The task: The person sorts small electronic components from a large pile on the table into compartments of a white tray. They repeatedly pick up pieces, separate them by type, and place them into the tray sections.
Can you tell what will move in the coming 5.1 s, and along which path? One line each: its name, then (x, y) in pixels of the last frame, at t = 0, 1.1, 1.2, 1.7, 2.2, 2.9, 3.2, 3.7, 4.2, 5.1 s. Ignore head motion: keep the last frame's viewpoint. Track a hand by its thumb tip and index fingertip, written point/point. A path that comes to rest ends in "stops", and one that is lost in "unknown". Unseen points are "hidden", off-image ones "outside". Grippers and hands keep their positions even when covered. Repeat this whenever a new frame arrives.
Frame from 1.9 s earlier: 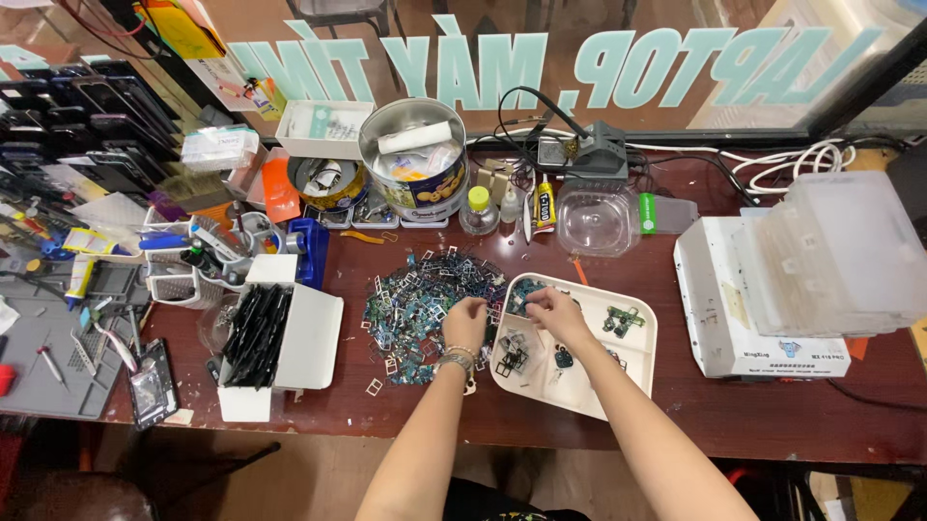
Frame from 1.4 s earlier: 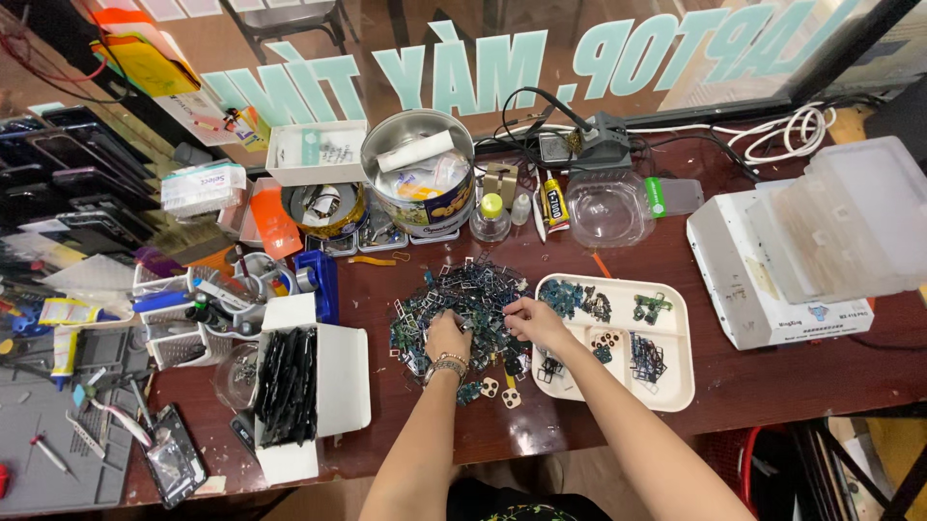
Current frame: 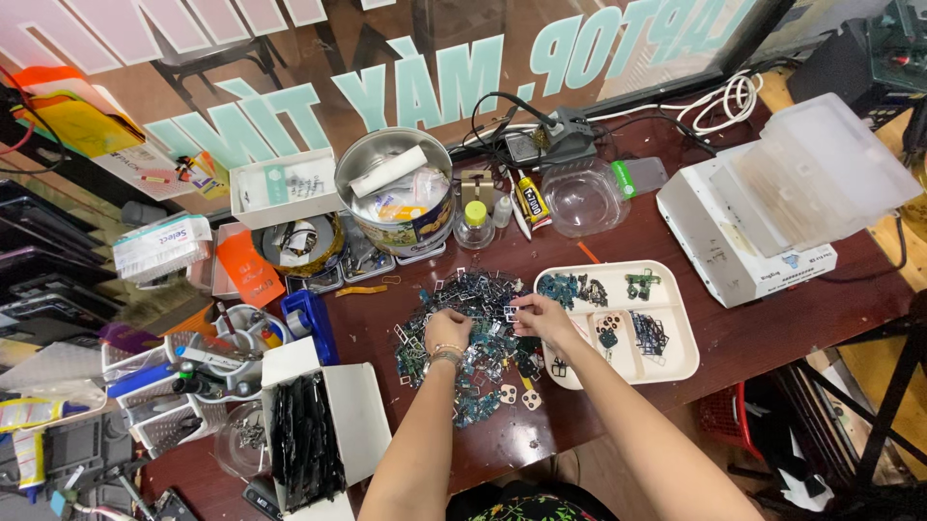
silver SIM card holder: (510, 313) (578, 330) (577, 333) hidden hidden hidden hidden hidden hidden hidden
small teal component: hidden hidden hidden hidden hidden hidden hidden (490, 309) (501, 300) (583, 285)
left hand: (468, 320)/(463, 320) (570, 329)/(571, 323) (568, 337)/(565, 330) (498, 328)/(496, 324) (475, 349)/(470, 339) (469, 348)/(464, 344) (478, 354)/(468, 346) (471, 318)/(468, 316) (488, 308)/(485, 303) (553, 295)/(552, 290)
right hand: (518, 312)/(511, 305) (584, 332)/(578, 327) (590, 335)/(581, 328) (542, 323)/(534, 318) (510, 332)/(503, 329) (493, 342)/(489, 326) (489, 339)/(492, 327) (500, 317)/(497, 313) (509, 309)/(510, 304) (590, 294)/(591, 290)

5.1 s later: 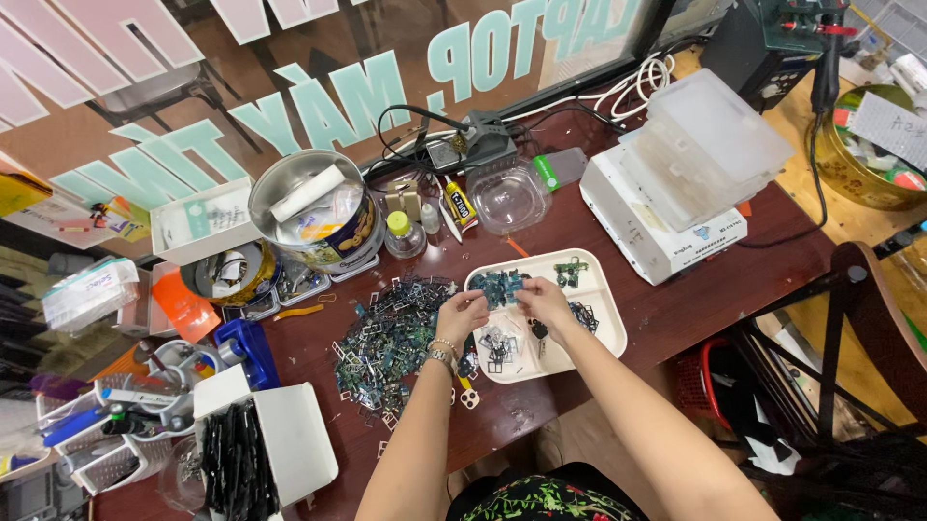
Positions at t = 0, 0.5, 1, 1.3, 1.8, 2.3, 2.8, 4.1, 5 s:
dark SIM card holder: hidden hidden hidden hidden hidden hidden hidden (421, 302) (475, 311)
left hand: (481, 301)/(482, 296) (479, 305)/(480, 295) (495, 306)/(490, 288) (494, 304)/(496, 285) (470, 302)/(460, 286) (381, 348)/(381, 343) (395, 340)/(393, 334) (407, 308)/(414, 307) (473, 313)/(471, 312)
right hand: (517, 296)/(519, 292) (506, 301)/(507, 291) (522, 295)/(516, 271) (533, 292)/(528, 273) (485, 297)/(485, 288) (437, 320)/(437, 313) (416, 316)/(409, 284) (428, 298)/(426, 295) (476, 307)/(476, 305)

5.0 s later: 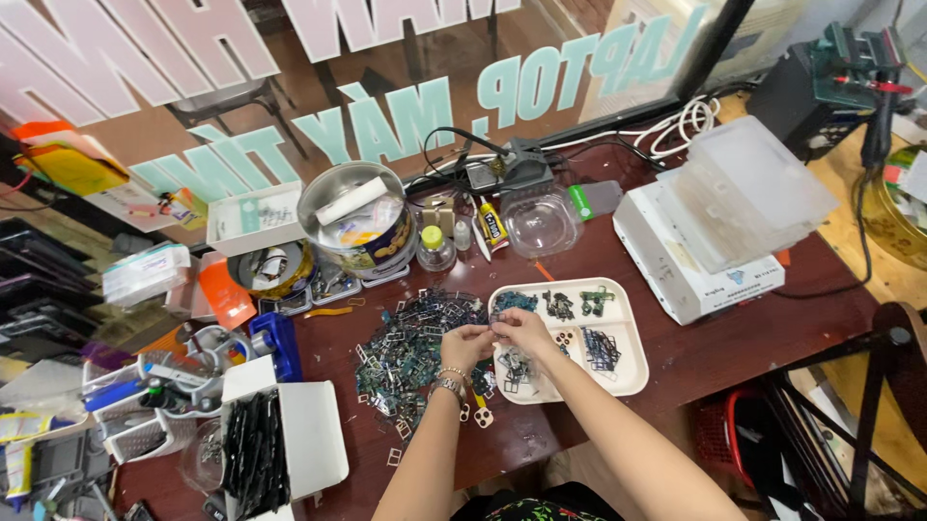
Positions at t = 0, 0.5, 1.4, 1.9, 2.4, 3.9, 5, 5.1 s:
dark SIM card holder: (492, 330) (604, 338) hidden hidden hidden hidden hidden hidden
left hand: (490, 332)/(489, 331) (587, 352)/(590, 341) (430, 346)/(429, 343) (401, 359)/(401, 354) (406, 371)/(399, 361) (496, 318)/(500, 314) (399, 333)/(398, 330) (399, 333)/(397, 328)
right hand: (494, 326)/(494, 324) (612, 341)/(615, 330) (483, 341)/(480, 336) (450, 354)/(459, 330) (452, 354)/(460, 332) (520, 314)/(521, 309) (444, 338)/(448, 326) (444, 336)/(447, 328)

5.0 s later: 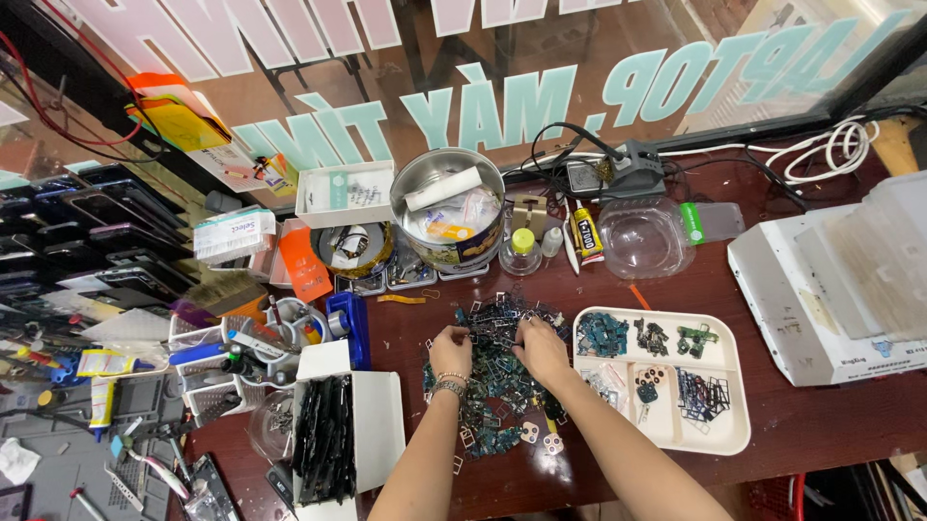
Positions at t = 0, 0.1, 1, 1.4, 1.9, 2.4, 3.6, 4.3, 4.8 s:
dark SIM card holder: hidden hidden (513, 328) (570, 327) (687, 380) hidden hidden hidden hidden
left hand: (466, 337)/(465, 332) (467, 337)/(466, 330) (507, 328)/(507, 326) (566, 333)/(564, 330) (674, 385)/(677, 377) (594, 346)/(600, 341) (496, 364)/(496, 360) (520, 358)/(512, 359) (516, 341)/(516, 342)
right hand: (517, 351)/(522, 340) (516, 349)/(521, 342) (517, 326)/(518, 325) (578, 332)/(571, 327) (698, 384)/(698, 379) (616, 353)/(613, 339) (545, 364)/(547, 348) (539, 354)/(538, 342) (543, 343)/(539, 334)

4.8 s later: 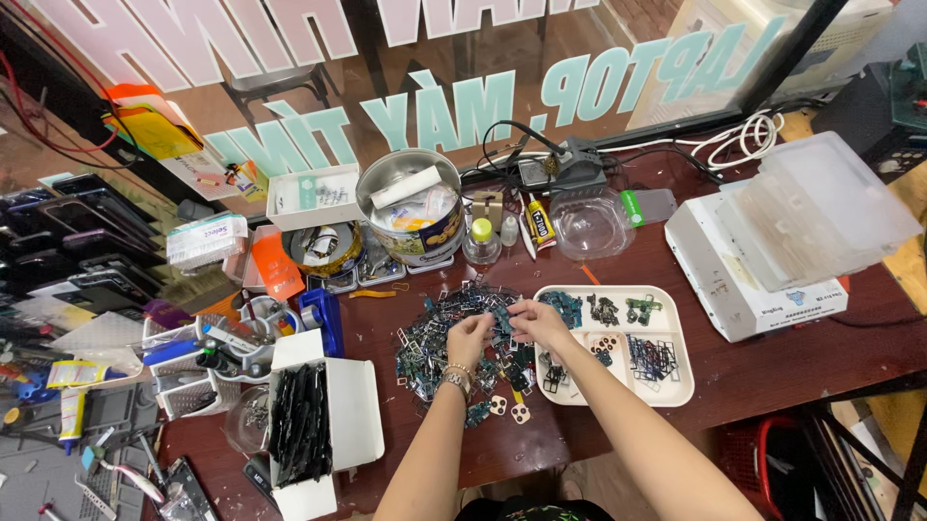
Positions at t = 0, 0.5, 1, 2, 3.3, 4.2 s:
white compartment tray: (613, 344) (613, 344) (613, 344) (613, 344) (613, 344) (620, 316)
small teal component: (501, 316) (524, 308) (565, 303) hidden hidden hidden
small dark component: hidden hidden (605, 318) (628, 315) hidden hidden
left hand: (488, 320)/(489, 322) (518, 313)/(517, 313) (563, 303)/(557, 293) (626, 321)/(626, 321) (495, 332)/(497, 332) (543, 330)/(538, 332)
right hand: (513, 320)/(510, 313) (549, 309)/(547, 308) (610, 323)/(609, 321) (633, 320)/(636, 314) (526, 316)/(528, 309) (645, 261)/(646, 250)

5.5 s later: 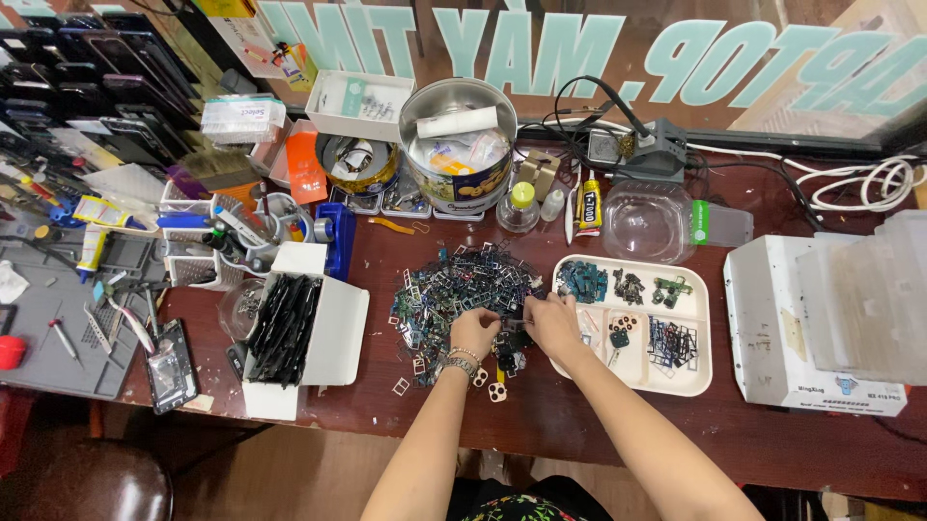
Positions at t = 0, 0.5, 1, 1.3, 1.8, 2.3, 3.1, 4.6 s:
thin metal SIM card holder: (514, 321) (529, 298) (536, 284) (529, 290) (599, 307) (662, 324) hidden hidden
left hand: (497, 325)/(495, 320) (511, 303)/(512, 300) (508, 310)/(503, 307) (524, 291)/(522, 290) (592, 307)/(590, 306) (642, 323)/(644, 321) (559, 299)/(566, 298) (508, 285)/(512, 284)
right hand: (527, 326)/(528, 319) (532, 302)/(535, 296) (539, 285)/(536, 282) (536, 287)/(531, 283) (609, 304)/(603, 299) (670, 323)/(667, 324) (586, 326)/(584, 319) (532, 285)/(533, 278)

